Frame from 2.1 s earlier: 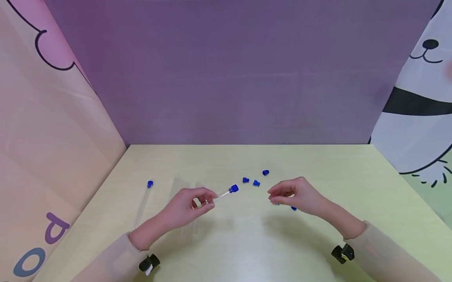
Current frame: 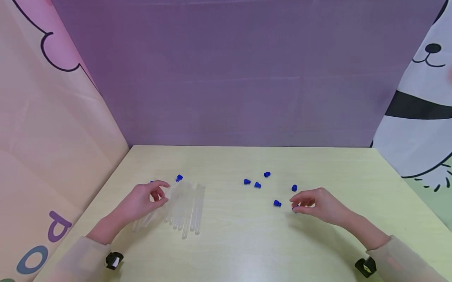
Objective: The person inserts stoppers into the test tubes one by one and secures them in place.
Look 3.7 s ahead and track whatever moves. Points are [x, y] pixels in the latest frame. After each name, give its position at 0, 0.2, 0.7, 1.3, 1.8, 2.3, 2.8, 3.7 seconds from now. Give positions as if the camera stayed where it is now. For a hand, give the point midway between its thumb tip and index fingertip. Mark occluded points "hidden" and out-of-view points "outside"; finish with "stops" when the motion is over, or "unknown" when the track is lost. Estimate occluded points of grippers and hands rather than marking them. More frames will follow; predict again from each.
clear test tube with blue stopper: [162, 201] [158, 203] [154, 205] [153, 206] [154, 206] [154, 206] hidden hidden
left hand: [164, 193] [160, 193] [157, 194] [156, 195] [156, 196] [155, 190] [166, 187] [167, 188]
right hand: [285, 206] [286, 206] [292, 206] [295, 205] [299, 203] [300, 199] [298, 198] [297, 203]

